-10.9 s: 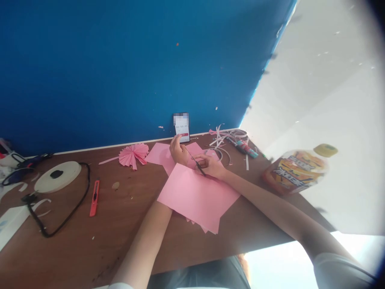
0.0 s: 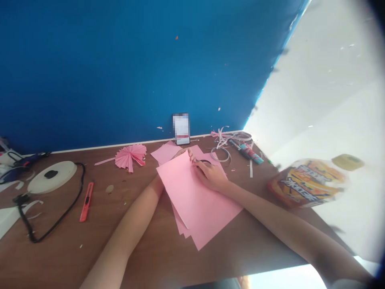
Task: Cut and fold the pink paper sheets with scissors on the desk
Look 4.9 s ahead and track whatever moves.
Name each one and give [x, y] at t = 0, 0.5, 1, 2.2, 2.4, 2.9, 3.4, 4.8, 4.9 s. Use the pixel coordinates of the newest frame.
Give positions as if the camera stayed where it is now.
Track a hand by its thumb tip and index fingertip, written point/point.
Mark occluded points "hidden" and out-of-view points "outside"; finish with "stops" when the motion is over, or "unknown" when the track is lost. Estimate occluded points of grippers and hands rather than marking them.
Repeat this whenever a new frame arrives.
pink paper sheet with a white tape strip: hidden [208, 143] [204, 168] [181, 188] [181, 191] [182, 191] [185, 191] [182, 193] [182, 193]
black-handled scissors: [199, 162] hidden hidden hidden [203, 155] stops
right hand: [198, 169]/[195, 165] [200, 170]/[199, 171] [217, 149]/[210, 150] [201, 159]/[201, 167] [204, 160]/[200, 161] [210, 165]/[201, 160] [208, 164]/[201, 163] [206, 176]/[193, 168] [205, 175]/[193, 165]

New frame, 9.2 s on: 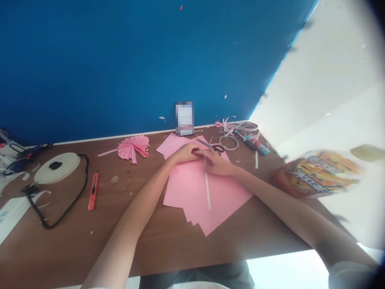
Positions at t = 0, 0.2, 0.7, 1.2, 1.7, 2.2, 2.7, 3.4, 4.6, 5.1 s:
right hand: [209, 167]/[196, 153] [210, 167]/[196, 154] [209, 166]/[195, 154] [210, 162]/[196, 153] [213, 155]/[205, 150] [212, 156]/[201, 148] [211, 155]/[201, 151] stops

